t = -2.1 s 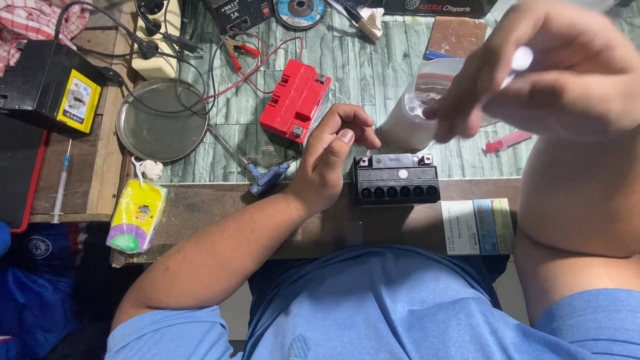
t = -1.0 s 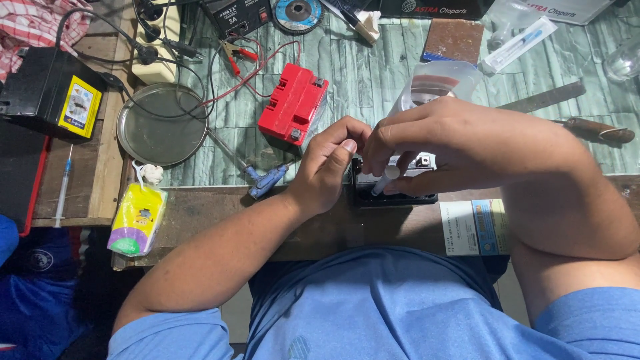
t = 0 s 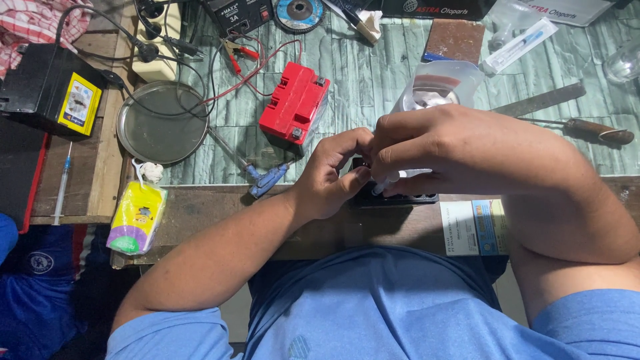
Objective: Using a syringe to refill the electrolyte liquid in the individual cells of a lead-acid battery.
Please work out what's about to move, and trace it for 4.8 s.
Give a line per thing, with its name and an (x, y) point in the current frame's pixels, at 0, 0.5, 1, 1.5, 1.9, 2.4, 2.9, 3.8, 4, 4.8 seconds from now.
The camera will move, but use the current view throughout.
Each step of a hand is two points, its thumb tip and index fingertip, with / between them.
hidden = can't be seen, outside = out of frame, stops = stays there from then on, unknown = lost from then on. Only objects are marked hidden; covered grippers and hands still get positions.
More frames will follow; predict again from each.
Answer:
left hand: (370, 168)/(375, 170) (377, 184)/(381, 167) (393, 193)/(391, 172) (391, 191)/(386, 171) stops
right hand: (387, 189)/(380, 182) (396, 194)/(380, 180) (402, 190)/(387, 176) (398, 184)/(382, 175) (398, 184)/(381, 173) (402, 181)/(382, 169) (408, 180)/(387, 170) (413, 183)/(388, 167) (415, 183)/(390, 164) (414, 183)/(392, 162)

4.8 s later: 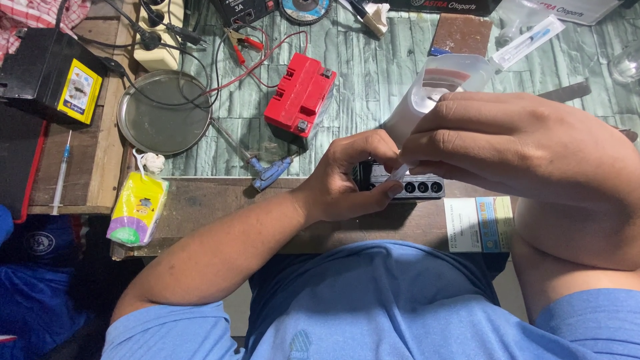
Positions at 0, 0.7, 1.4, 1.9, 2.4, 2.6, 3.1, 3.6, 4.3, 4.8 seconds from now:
clear plastic syringe with blue needle hub: (400, 172) (402, 170) (403, 170) (397, 174) (399, 176) (401, 176) (521, 50) (490, 32) (484, 48) (486, 52)
left hand: (401, 185)/(395, 171) (403, 186)/(397, 172) (402, 185)/(401, 166) (400, 185)/(397, 168) (400, 187)/(380, 174) (393, 185)/(392, 166) (352, 134)/(384, 133) (334, 138)/(384, 131) (341, 136)/(387, 143) (346, 138)/(388, 141)
right hand: (425, 178)/(403, 156) (429, 170)/(409, 149) (425, 171)/(411, 158) (414, 179)/(392, 165) (404, 189)/(381, 170) (403, 186)/(390, 171) (531, 45)/(517, 33) outside outside/(563, 7) outside/(563, 7)

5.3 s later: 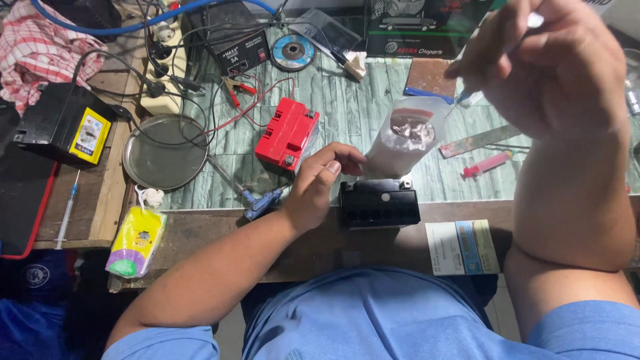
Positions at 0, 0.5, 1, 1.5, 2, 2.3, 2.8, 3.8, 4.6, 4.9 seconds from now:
clear plastic syringe with blue needle hub: (492, 66) (389, 191) (398, 185) (377, 191) (373, 205) stops
left hand: (338, 164)/(363, 163) (347, 165)/(361, 164) (346, 156)/(356, 156) (354, 165)/(359, 166) (360, 176)/(364, 178) (353, 186)/(366, 172) (364, 191)/(365, 187) (366, 206)/(369, 198) (367, 208)/(371, 198) (369, 206)/(374, 199)
right hand: (528, 51)/(508, 47) (401, 197)/(370, 205) (419, 180)/(393, 180) (392, 191)/(363, 189) (390, 203)/(361, 206) (383, 205)/(355, 206) (381, 202)/(358, 199) (378, 202)/(362, 194) stops

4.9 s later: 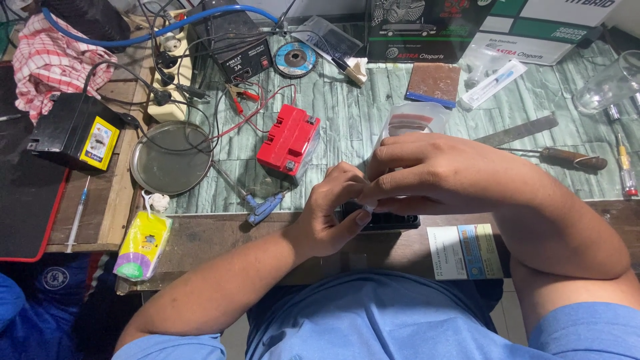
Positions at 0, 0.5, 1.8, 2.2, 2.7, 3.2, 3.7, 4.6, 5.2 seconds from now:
clear plastic syringe with blue needle hub: (369, 207) (370, 206) (370, 205) (370, 204) (372, 204) (372, 204) (372, 203) (444, 140) (453, 68)
left hand: (367, 212)/(372, 205) (370, 214)/(374, 208) (370, 212)/(380, 200) (369, 212)/(381, 200) (370, 210)/(380, 202) (369, 210)/(381, 202) (368, 209)/(371, 201) (339, 175)/(359, 176) (344, 175)/(359, 174)
right hand: (377, 207)/(361, 202) (378, 208)/(367, 199) (383, 203)/(377, 193) (382, 202)/(371, 191) (383, 204)/(369, 191) (382, 201)/(363, 190) (381, 211)/(356, 194) (442, 150)/(432, 129) (446, 67)/(452, 25)

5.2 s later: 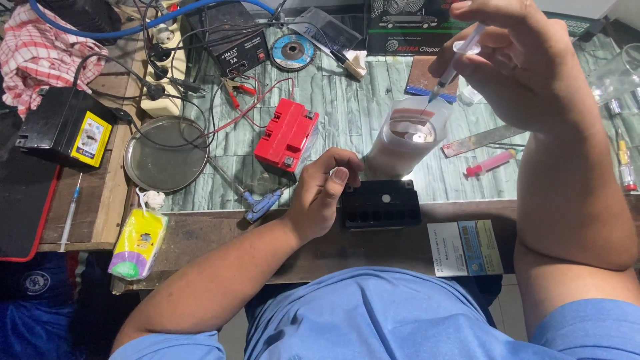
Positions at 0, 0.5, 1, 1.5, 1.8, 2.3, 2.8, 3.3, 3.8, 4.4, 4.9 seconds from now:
clear plastic syringe with blue needle hub: (457, 60) (448, 64) (431, 76) (426, 84) (423, 89) (433, 91) (446, 137) (376, 202) (372, 214) (374, 205) (372, 202)
left hand: (344, 172)/(359, 170) (345, 171)/(359, 173) (347, 169)/(359, 171) (352, 167)/(361, 170) (349, 167)/(360, 169) (356, 163)/(365, 169) (362, 160)/(362, 158) (363, 162)/(362, 161) (356, 161)/(355, 161) (372, 212)/(371, 191) (379, 212)/(370, 195)
right hand: (450, 59)/(457, 15) (441, 59)/(442, 26) (428, 68)/(418, 44) (422, 75)/(412, 53) (418, 83)/(411, 64) (434, 93)/(425, 63) (459, 139)/(442, 125) (398, 216)/(370, 204) (384, 218)/(362, 213) (388, 208)/(366, 204) (387, 208)/(372, 205)

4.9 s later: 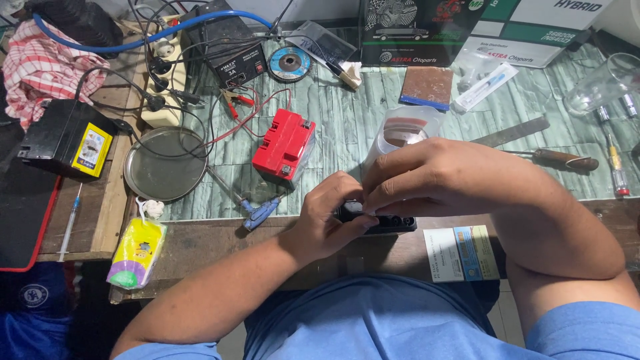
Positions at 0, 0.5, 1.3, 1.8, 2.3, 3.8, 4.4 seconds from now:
left hand: (375, 219)/(367, 202) (375, 220)/(371, 197) (377, 216)/(378, 202) (373, 216)/(377, 208) (373, 213)/(377, 207) (375, 212)/(384, 202) (373, 213)/(384, 203)
right hand: (382, 214)/(368, 212) (381, 216)/(366, 210) (384, 210)/(369, 204) (381, 211)/(363, 203) (380, 214)/(362, 203) (384, 209)/(374, 195) (389, 210)/(372, 195)

